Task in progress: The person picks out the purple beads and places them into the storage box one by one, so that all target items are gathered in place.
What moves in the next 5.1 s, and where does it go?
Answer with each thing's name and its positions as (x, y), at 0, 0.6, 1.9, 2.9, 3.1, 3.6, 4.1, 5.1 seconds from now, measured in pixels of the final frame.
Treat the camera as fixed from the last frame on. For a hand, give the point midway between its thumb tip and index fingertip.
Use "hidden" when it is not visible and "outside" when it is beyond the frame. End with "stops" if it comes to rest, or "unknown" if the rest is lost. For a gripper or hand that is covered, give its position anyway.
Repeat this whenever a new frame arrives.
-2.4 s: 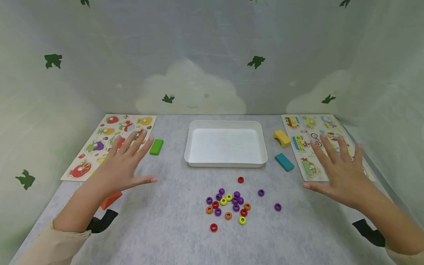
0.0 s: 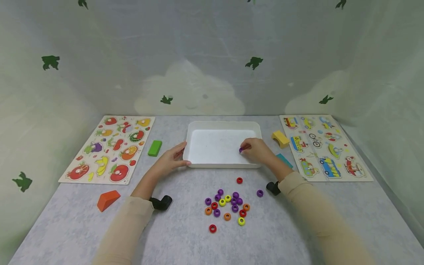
purple bead: (260, 193) (260, 193) (240, 146) (232, 149) stops
purple bead: (235, 195) (235, 195) (235, 195) (235, 195) (235, 195) (236, 194) (235, 186) (238, 151)
right hand: (235, 151) (238, 152) (233, 147) (226, 147) (229, 162) (229, 193) (228, 186) (231, 149)

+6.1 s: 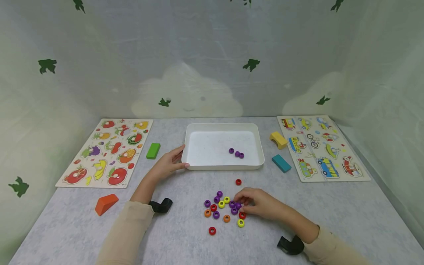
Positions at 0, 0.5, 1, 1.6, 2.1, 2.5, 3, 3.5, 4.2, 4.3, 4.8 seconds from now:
purple bead: (239, 205) (239, 179) (235, 149) (235, 154) (238, 161) stops
purple bead: (232, 204) (232, 204) (232, 204) (232, 204) (232, 204) (230, 206) (230, 174) (233, 151) (233, 154) stops
right hand: (230, 205) (231, 179) (228, 150) (226, 153) (227, 191) (223, 206) (224, 175) (227, 152) (219, 162) (216, 172) (211, 193)

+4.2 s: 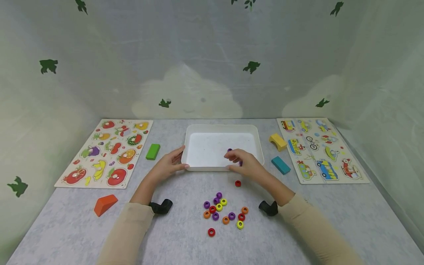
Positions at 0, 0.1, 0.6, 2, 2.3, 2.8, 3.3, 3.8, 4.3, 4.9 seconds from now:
purple bead: (219, 195) (219, 195) (219, 195) (224, 149) stops
purple bead: (216, 201) (216, 201) (216, 201) (216, 201) (216, 201) (216, 201) (217, 196) (225, 151) (226, 154) (226, 155)
right hand: (219, 163) (216, 173) (211, 194) (217, 149) (215, 153) (209, 194) (208, 197) (218, 153) (219, 156) (222, 187)

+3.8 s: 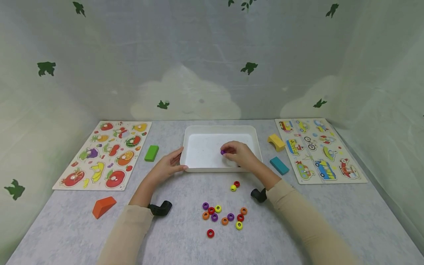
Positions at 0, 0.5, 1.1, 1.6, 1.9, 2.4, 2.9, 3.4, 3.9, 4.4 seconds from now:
purple bead: (231, 216) (231, 216) (231, 216) (231, 218) (231, 214) (231, 151) stops
right hand: (216, 153) (217, 156) (220, 187) (222, 219) (222, 213) (224, 153) (223, 153) (216, 162) (199, 201) (198, 198)

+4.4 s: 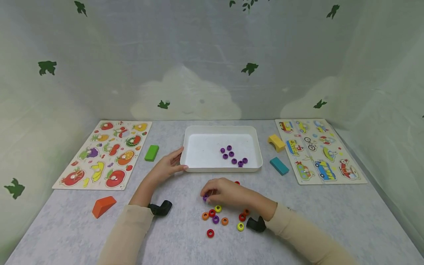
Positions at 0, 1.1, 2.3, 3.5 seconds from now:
purple bead: (205, 198) (217, 155) stops
purple bead: (216, 219) (216, 219) (215, 221) (228, 152)
right hand: (198, 198) (217, 145) (207, 222) (220, 151)

